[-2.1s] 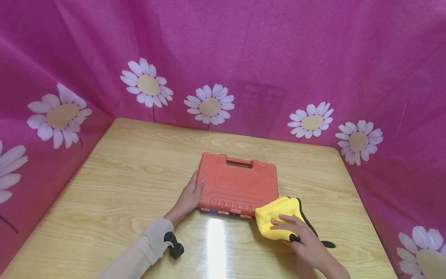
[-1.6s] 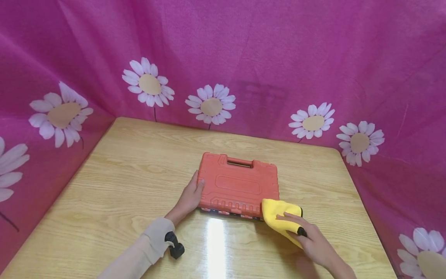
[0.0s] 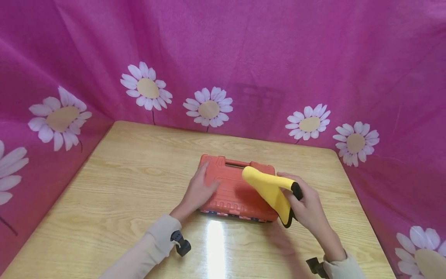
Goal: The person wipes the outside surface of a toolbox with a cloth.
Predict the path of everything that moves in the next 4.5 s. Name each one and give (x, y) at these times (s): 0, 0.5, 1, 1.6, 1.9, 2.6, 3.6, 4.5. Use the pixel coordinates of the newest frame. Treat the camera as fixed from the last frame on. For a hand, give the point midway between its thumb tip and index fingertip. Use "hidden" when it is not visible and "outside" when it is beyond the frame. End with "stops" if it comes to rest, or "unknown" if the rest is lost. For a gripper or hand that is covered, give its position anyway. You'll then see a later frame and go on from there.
yellow cloth with black trim: (272, 192) (262, 197) (243, 189) (210, 165) (191, 152) (181, 141) (196, 158) (192, 166)
left hand: (218, 168) (247, 182) (238, 179) (207, 158) (190, 147) (181, 139) (204, 159) (201, 169)
right hand: (280, 181) (274, 182) (269, 178) (272, 181) (271, 181) unknown

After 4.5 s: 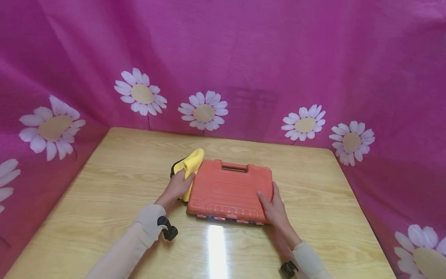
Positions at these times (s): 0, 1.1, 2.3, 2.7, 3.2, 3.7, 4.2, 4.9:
yellow cloth with black trim: (188, 170) (189, 177) (186, 188) (194, 178) (205, 175) (227, 192) (234, 198) (259, 187)
left hand: (198, 173) (199, 183) (195, 192) (198, 178) (207, 176) (223, 187) (227, 188) (213, 181)
right hand: (267, 184) (271, 186) (272, 186) (272, 186) (264, 183) (250, 179) (249, 190) (272, 181)

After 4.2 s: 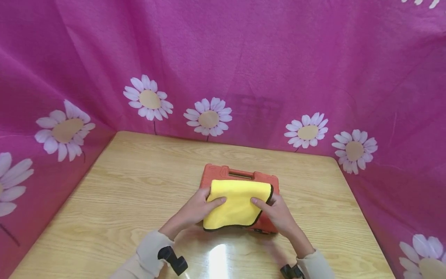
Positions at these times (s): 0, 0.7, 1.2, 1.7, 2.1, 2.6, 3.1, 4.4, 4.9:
yellow cloth with black trim: (237, 202) (262, 192) (291, 186) (308, 187) (318, 192) (319, 196) (303, 201) (302, 208) (302, 208)
left hand: (230, 193) (216, 186) (205, 184) (206, 186) (207, 185) (206, 185) (206, 185) (207, 183) (231, 168)
right hand: (252, 194) (275, 187) (301, 184) (318, 185) (326, 190) (327, 197) (303, 205) (291, 215) (291, 215)

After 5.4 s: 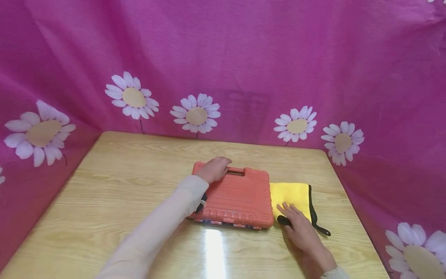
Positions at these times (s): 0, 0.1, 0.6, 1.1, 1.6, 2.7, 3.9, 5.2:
red and black plastic toolbox: (230, 195) (230, 195) (231, 195) (230, 192) (226, 177) (222, 158) (222, 183) (223, 194)
left hand: (233, 164) (233, 165) (230, 170) (230, 166) (227, 150) (222, 143) (223, 195) (227, 214)

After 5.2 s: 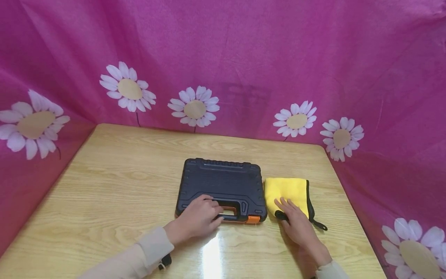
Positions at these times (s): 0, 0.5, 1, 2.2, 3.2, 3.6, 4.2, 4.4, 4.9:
yellow cloth with black trim: (288, 198) (288, 198) (288, 198) (255, 167) (205, 167) (205, 167) (212, 168) (219, 168) (239, 168)
left hand: (225, 210) (197, 172) (191, 172) stops
right hand: (279, 205) (279, 206) (280, 205) (247, 172) (191, 172) (190, 175) (196, 175) unknown

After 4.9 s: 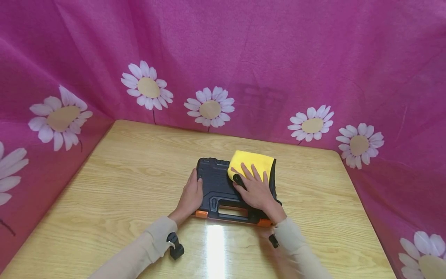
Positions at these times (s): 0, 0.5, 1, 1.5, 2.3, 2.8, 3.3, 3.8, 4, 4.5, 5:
yellow cloth with black trim: (252, 170) (266, 173) (256, 168) (218, 172) (223, 176) (226, 178) (243, 178) (266, 181) (270, 181) (251, 181) (219, 190)
right hand: (235, 175) (250, 175) (244, 166) (212, 172) unknown

